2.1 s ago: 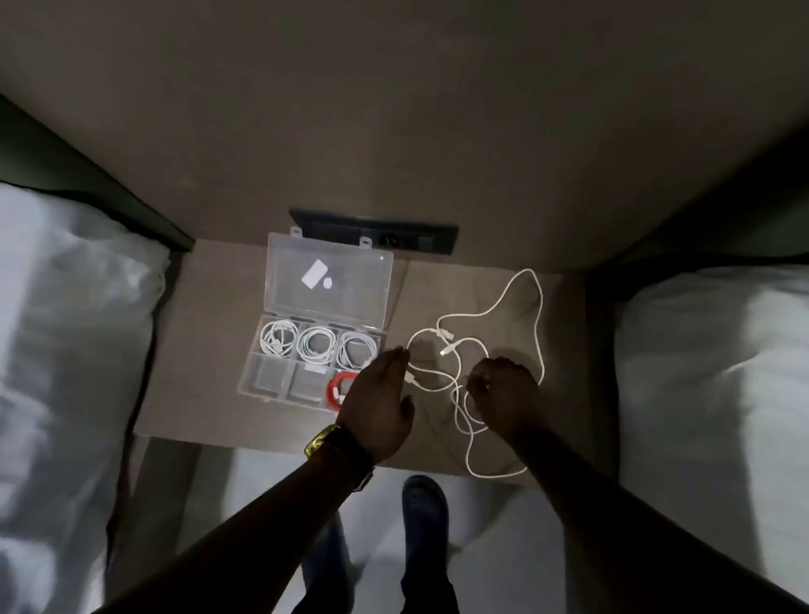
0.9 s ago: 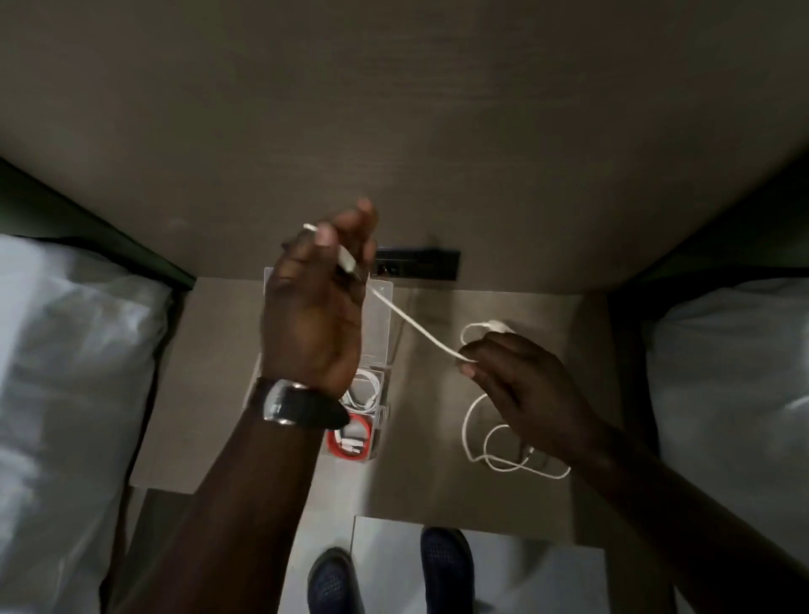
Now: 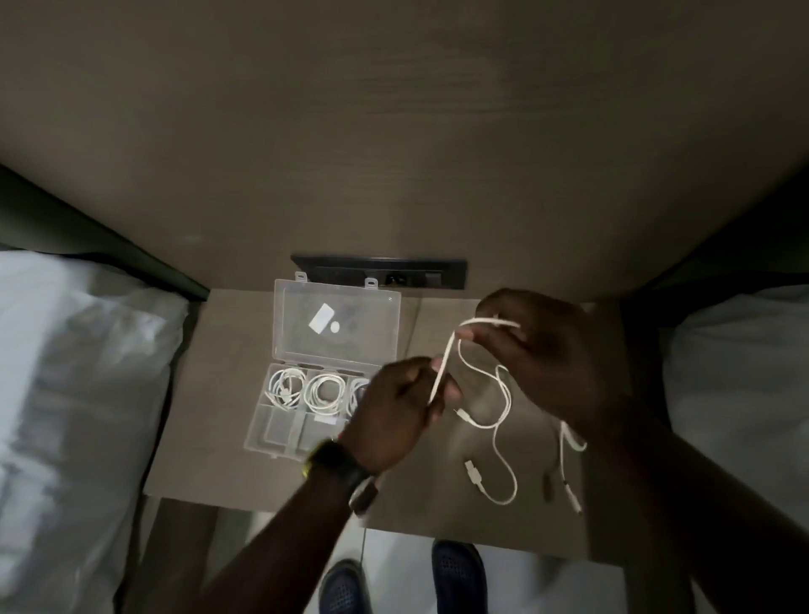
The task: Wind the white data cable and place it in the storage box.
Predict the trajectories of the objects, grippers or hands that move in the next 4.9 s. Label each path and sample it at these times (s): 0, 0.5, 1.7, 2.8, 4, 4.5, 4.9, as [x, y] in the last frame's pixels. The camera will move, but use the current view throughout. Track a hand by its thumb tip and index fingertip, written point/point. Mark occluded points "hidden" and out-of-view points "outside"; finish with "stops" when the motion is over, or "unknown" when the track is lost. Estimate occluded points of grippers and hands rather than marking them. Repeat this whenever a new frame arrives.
white data cable: [453, 339] [450, 394] [429, 436] [274, 423] [280, 431] [280, 431] [271, 438]
left hand: [438, 356]/[449, 396] [436, 359]/[450, 385] [407, 404]/[424, 443] [238, 431]/[250, 414] [256, 450]/[261, 430] [255, 440]/[262, 432] [245, 457]/[249, 425]
right hand: [465, 323]/[482, 324] [460, 407]/[448, 396] [414, 436]/[409, 434] [259, 420]/[267, 415] [263, 488]/[288, 444] [276, 475]/[278, 450] [282, 456]/[284, 460]

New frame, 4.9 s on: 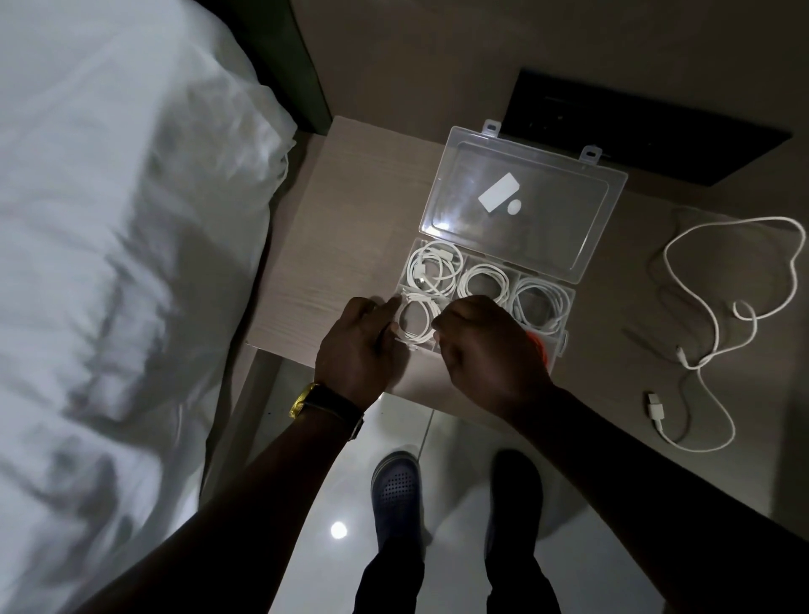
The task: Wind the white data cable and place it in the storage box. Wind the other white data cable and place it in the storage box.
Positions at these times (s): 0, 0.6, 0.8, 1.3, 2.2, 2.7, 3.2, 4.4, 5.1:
white data cable: [726, 329] [726, 329] [726, 329] [715, 332] outside outside outside outside [640, 458]
left hand: [391, 332]/[400, 296] [387, 327]/[389, 301] [392, 352]/[399, 323] [585, 452]/[595, 439] outside outside [742, 323]/[734, 364] [731, 372]/[720, 412] [581, 348]/[581, 434]
right hand: [452, 340]/[450, 345] [477, 332]/[474, 334] [542, 343]/[532, 340] [685, 449]/[665, 420] outside outside outside [753, 422]/[738, 406] [556, 408]/[568, 403]

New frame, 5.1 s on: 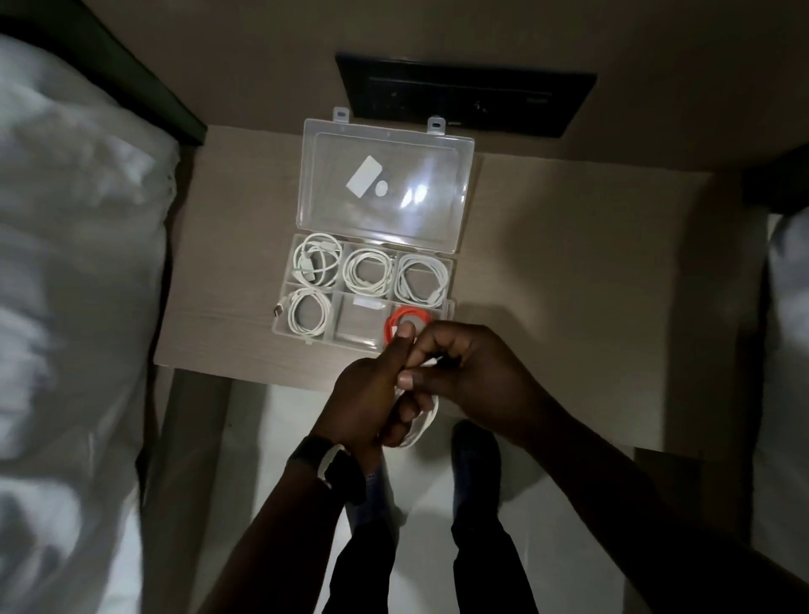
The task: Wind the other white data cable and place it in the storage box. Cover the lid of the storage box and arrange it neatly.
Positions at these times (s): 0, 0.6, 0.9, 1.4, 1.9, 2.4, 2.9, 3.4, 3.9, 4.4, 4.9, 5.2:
white data cable: [421, 411] [290, 331] [277, 332] [285, 336] [292, 338] [296, 340] [276, 354] stops
clear plastic storage box: [373, 247] [373, 247] [373, 247] [373, 247] [373, 247] [373, 247] [373, 247] [380, 277] [369, 324] [374, 326] [388, 304] [433, 207]
left hand: [412, 318]/[425, 398] [322, 340]/[334, 306] [338, 344]/[334, 308] [332, 343]/[345, 311] [335, 342]/[356, 318] [333, 356]/[346, 323] [290, 336]/[310, 316] [288, 239]/[300, 220] [310, 368]/[298, 289] [332, 382]/[320, 308] [343, 358]/[332, 284] [392, 265]/[380, 182]
right hand: [404, 377]/[415, 370] [348, 300]/[358, 302] [358, 308]/[366, 316] [384, 316]/[374, 317] [377, 340]/[374, 333] [400, 338]/[378, 319] [414, 298]/[399, 286] [460, 231]/[450, 210] [418, 361]/[421, 316] [403, 382]/[409, 315] [415, 360]/[421, 296] [467, 260]/[474, 213]

